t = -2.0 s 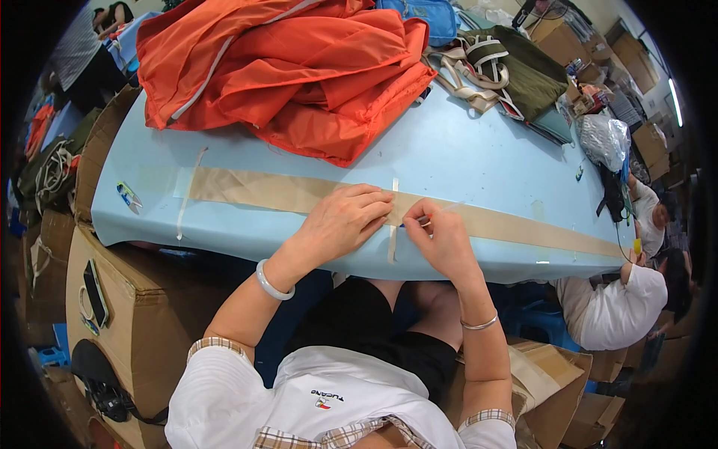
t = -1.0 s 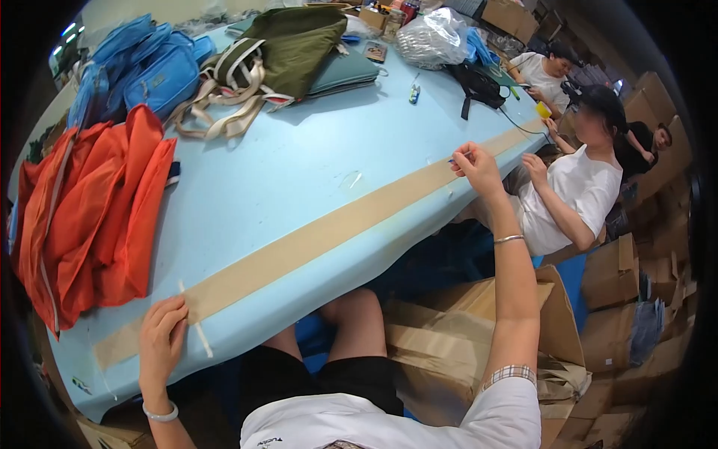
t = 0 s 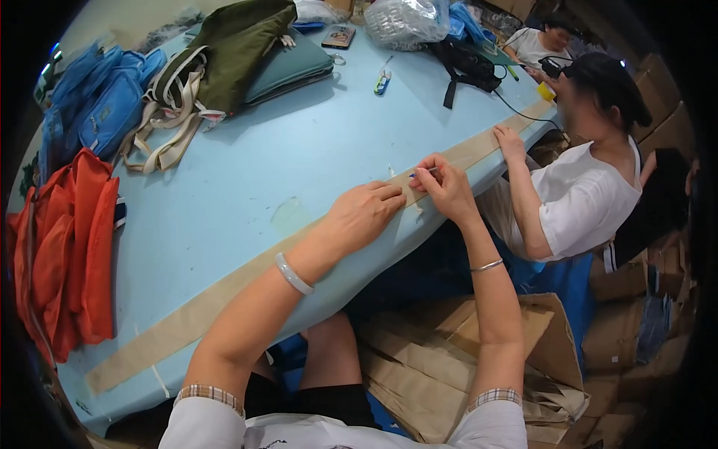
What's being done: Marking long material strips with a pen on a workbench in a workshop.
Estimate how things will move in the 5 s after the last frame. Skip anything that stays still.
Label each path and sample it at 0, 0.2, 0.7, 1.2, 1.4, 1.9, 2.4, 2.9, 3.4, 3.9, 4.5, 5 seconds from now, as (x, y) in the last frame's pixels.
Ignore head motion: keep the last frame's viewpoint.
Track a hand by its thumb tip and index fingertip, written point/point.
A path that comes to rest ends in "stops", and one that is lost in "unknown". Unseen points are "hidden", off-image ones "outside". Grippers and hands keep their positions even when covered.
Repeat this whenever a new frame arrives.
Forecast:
beige webbing strip: (305, 239) (305, 239) (305, 239) (305, 239) (305, 239) (305, 239) (305, 239) (305, 239) (359, 202) (301, 232) (343, 195) (324, 194)
thin blue-tipped pen: (429, 173) (427, 170) (417, 170) (416, 169) (416, 169) (422, 174) (433, 184) (436, 195) (427, 198) (431, 193) (399, 218) (381, 211)
left hand: (391, 211)/(398, 201) (392, 211)/(399, 202) (391, 215)/(401, 202) (395, 210)/(399, 202) (392, 214)/(401, 202) (392, 214)/(401, 202) (390, 213)/(400, 201) (392, 211)/(400, 199) (387, 209)/(394, 186) (272, 273)/(266, 251) (263, 249)/(267, 229) (281, 230)/(282, 219)
right hand: (419, 167)/(420, 172) (418, 165)/(418, 169) (408, 166)/(410, 168) (407, 166)/(409, 167) (408, 166)/(410, 168) (410, 172)/(414, 174) (421, 189)/(425, 189) (425, 192)/(426, 192) (414, 192)/(412, 187) (416, 187)/(416, 181) (390, 207)/(395, 196) (370, 205)/(376, 203)

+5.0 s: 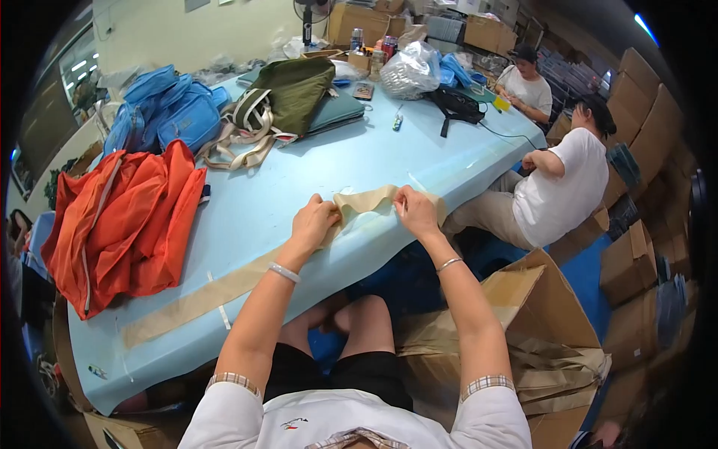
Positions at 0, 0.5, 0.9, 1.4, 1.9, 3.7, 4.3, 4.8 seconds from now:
beige webbing strip: (361, 201) (414, 203) (593, 224) (567, 357) (547, 338) hidden hidden hidden
thin blue-tipped pen: (404, 203) (463, 177) (687, 197) (634, 282) (568, 339) (544, 347) (517, 343) (517, 345)
left hand: (336, 215)/(336, 209) (420, 168)/(418, 158) (496, 305)/(503, 297) (464, 270)/(461, 273) (538, 296)/(534, 298) (429, 298)/(438, 287) (412, 282)/(420, 270) (390, 252)/(394, 246)
right hand: (396, 199)/(400, 197) (422, 187)/(445, 168) (665, 173)/(660, 153) (660, 325)/(668, 323) (551, 324)/(563, 325) (529, 338)/(540, 341) (519, 331)/(513, 332) (510, 328)/(504, 327)

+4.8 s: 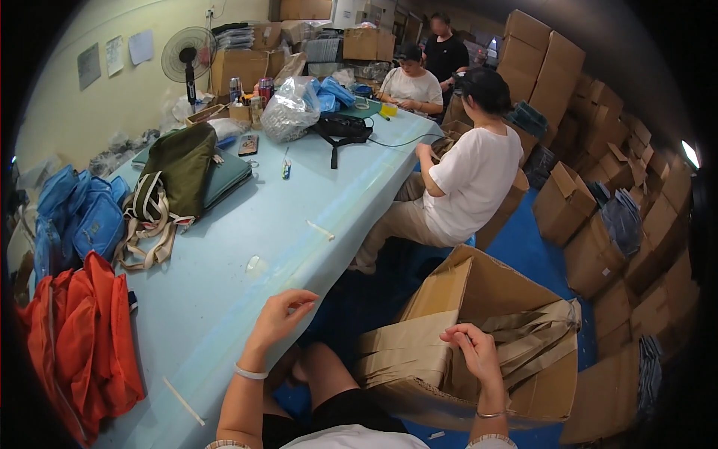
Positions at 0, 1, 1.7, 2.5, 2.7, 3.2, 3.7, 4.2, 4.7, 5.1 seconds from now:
beige webbing strip: hidden hidden (433, 149) (433, 149) (433, 149) (433, 149) (433, 149) (406, 200) (338, 209) (381, 294)
thin blue-tipped pen: (470, 343) (466, 353) (465, 354) (469, 355) (469, 354) (468, 353) (475, 354) (473, 357) (464, 335) (329, 242)
left hand: (313, 306)/(315, 298) (332, 283)/(335, 278) (341, 285)/(344, 282) (342, 278)/(346, 273) (346, 279)/(349, 275) (348, 279)/(350, 276) (329, 228)/(327, 224) (336, 241)/(338, 247) (292, 226)/(297, 230) (292, 251)/(296, 255)
right hand: (457, 332)/(450, 332) (451, 332)/(449, 330) (452, 332)/(452, 331) (455, 333)/(453, 332) (456, 334)/(454, 332) (455, 332)/(453, 331) (459, 330)/(457, 330) (460, 333)/(457, 333) (439, 310)/(434, 306) (302, 239)/(305, 230)

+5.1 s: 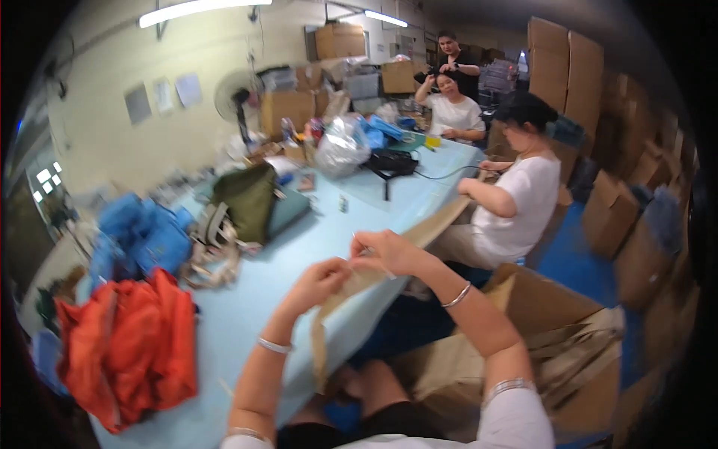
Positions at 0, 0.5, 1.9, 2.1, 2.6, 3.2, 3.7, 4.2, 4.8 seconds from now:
beige webbing strip: (387, 256) (384, 319) (325, 343) (288, 345) outside (228, 378) (264, 357) outside (153, 422)
thin blue-tipped pen: (379, 265) (355, 254) (282, 338) (243, 356) (244, 362) (242, 373) (261, 375) (280, 369) (279, 370)
left hand: (347, 274)/(351, 277) (284, 316)/(291, 314) (163, 427)/(164, 434) (144, 447)/outside outside (224, 422)/(216, 407) (221, 425)/(216, 411) (230, 420)/(221, 409) (228, 417)/(221, 405)
right hand: (355, 262)/(358, 255) (332, 278)/(332, 267) (271, 354)/(270, 346) (235, 372)/(233, 364) (235, 379)/(233, 373) (235, 380)/(232, 372) (252, 381)/(252, 375) (268, 373)/(258, 369) (267, 371)/(261, 367)

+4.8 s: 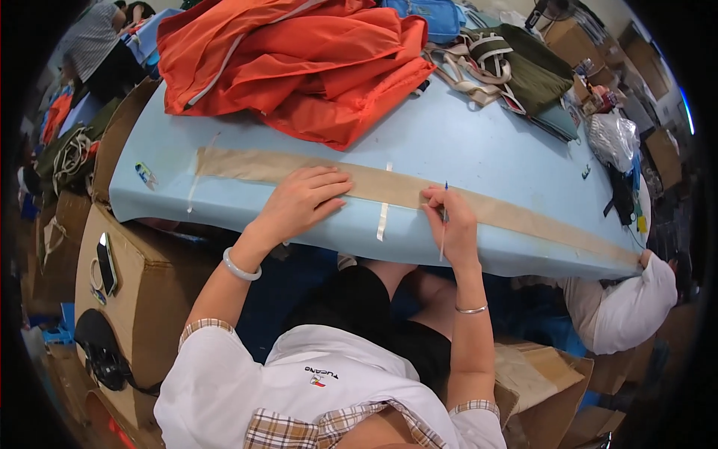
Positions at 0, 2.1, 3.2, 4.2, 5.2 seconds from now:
thin blue-tipped pen: (444, 220) (414, 222) (442, 192) (419, 182) (419, 182)
left hand: (339, 202)/(348, 184) (348, 205)/(357, 193) (369, 208)/(375, 194) stops
right hand: (431, 206)/(434, 199) (401, 206)/(410, 208) (426, 183)/(417, 181) (400, 180)/(405, 181) (398, 183)/(404, 182)

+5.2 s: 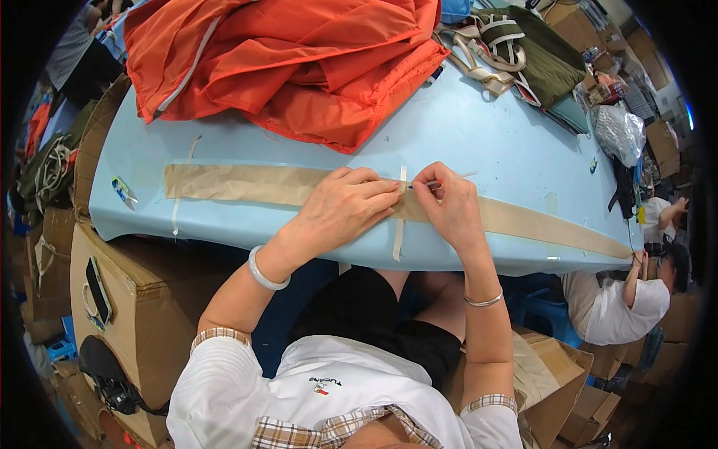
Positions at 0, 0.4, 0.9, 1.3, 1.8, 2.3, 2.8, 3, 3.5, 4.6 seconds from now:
thin blue-tipped pen: (440, 182) (438, 189) (438, 204) (447, 204) (448, 206) (444, 204) stops
left hand: (391, 210)/(398, 194) (390, 209)/(397, 195) (390, 211)/(397, 196) (392, 205)/(401, 189) (373, 204)/(385, 191) (361, 197)/(374, 186) stops
right hand: (418, 182)/(424, 181) (417, 192)/(423, 190) (418, 207)/(423, 206) (422, 208)/(425, 205) (429, 199)/(432, 199) stops

